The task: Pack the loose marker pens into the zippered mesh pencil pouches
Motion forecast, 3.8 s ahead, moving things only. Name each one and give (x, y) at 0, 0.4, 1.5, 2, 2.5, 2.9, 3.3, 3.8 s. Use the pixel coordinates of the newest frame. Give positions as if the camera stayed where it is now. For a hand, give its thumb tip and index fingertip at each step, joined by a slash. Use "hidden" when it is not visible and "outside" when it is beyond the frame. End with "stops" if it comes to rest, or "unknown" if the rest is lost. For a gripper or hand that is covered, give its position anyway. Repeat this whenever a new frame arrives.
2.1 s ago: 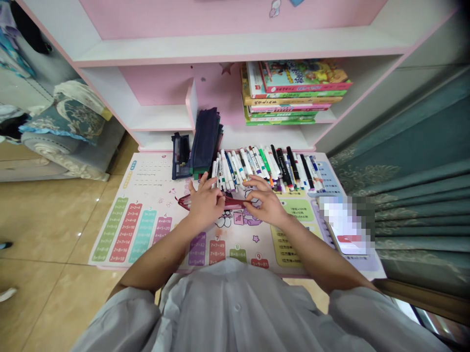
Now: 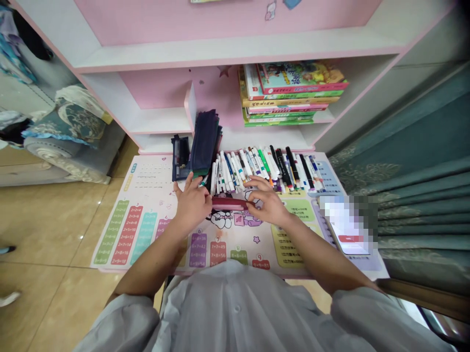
left hand: (207, 196)/(208, 200) (204, 197)/(205, 202) (196, 198)/(197, 202) (192, 197)/(195, 200) (188, 195)/(190, 199) (186, 194)/(187, 198) (181, 193)/(183, 197) (176, 190)/(179, 196)

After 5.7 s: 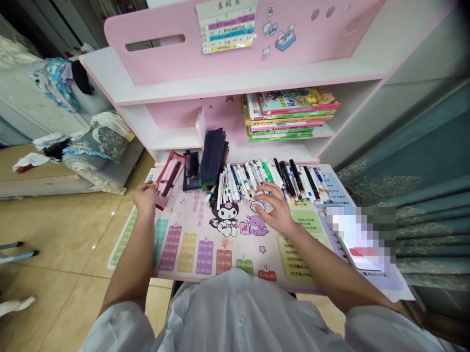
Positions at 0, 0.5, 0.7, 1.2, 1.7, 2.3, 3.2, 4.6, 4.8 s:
navy mesh pencil pouch: (213, 155) (213, 155) (213, 155) (213, 155) (213, 155) (211, 157) (231, 201) (222, 208) (221, 208)
right hand: (256, 204)/(254, 201) (256, 204)/(254, 203) (255, 204)/(254, 204) (255, 206)/(253, 205) (255, 206)/(253, 206) (255, 206)/(253, 206) (259, 200)/(263, 185) (252, 209)/(253, 209) (252, 209)/(253, 210)

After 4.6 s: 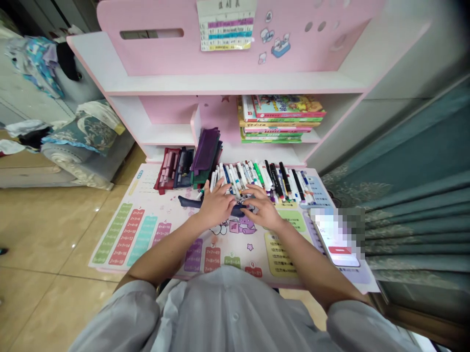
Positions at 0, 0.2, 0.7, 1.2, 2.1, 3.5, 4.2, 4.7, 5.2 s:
left hand: (235, 201)/(235, 204) (236, 200)/(236, 204) (239, 201)/(237, 205) (236, 201)/(239, 205) (235, 206)/(237, 207) (228, 204)/(227, 209) (224, 202)/(223, 207) (222, 201)/(221, 206) (220, 200)/(219, 206)

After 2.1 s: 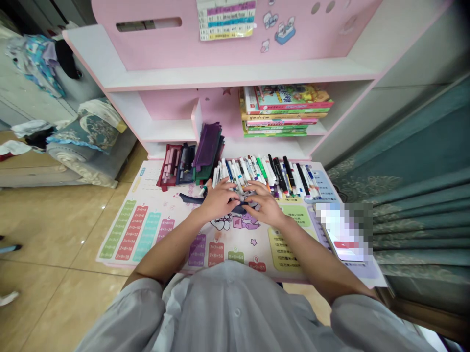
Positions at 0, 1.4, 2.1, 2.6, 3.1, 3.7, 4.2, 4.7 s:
left hand: (238, 202)/(240, 202) (231, 200)/(230, 205) (226, 198)/(226, 203) (224, 197)/(223, 202) (222, 196)/(221, 202) (218, 194)/(218, 199) (215, 193)/(215, 198) (212, 191)/(212, 196)

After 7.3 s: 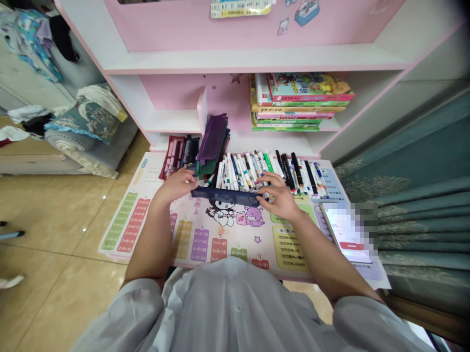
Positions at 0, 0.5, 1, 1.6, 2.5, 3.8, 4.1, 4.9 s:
navy mesh pencil pouch: (225, 197) (225, 196) (224, 196) (225, 196) (224, 211) (230, 235) (228, 232) (226, 230)
left hand: (196, 184)/(195, 189) (194, 184)/(193, 188) (191, 183)/(189, 187) (189, 185)/(186, 188) (224, 208)/(215, 212) (222, 211)/(216, 221) (224, 217)/(215, 226) (222, 210)/(217, 222)
right hand: (258, 196)/(260, 198) (258, 196)/(260, 198) (257, 196)/(259, 198) (257, 197)/(257, 198) (257, 195)/(255, 194) (237, 221)/(240, 227) (235, 213)/(241, 221) (264, 171)/(266, 173)

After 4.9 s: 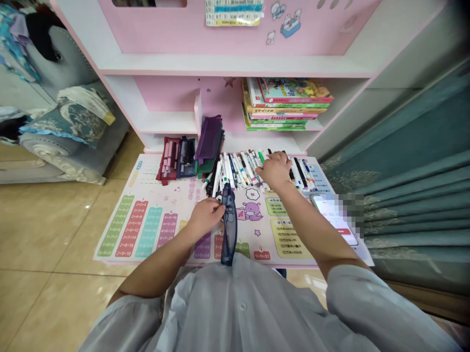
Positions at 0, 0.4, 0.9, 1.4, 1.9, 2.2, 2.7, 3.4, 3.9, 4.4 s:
white marker with teal tip: hidden (241, 192) (228, 210) (224, 204) (225, 212) (224, 211) (224, 213) hidden hidden hidden
white marker: hidden hidden hidden hidden hidden (229, 169) (236, 188) (229, 209) (225, 201) (224, 209)
right hand: (260, 169)/(261, 170) (247, 203)/(250, 212) (231, 224)/(231, 224) (225, 217)/(225, 215) (229, 172)/(233, 173) (228, 174)/(234, 171) (239, 197)/(244, 204) (231, 220)/(231, 217) (226, 212)/(225, 209) (240, 177)/(242, 176)

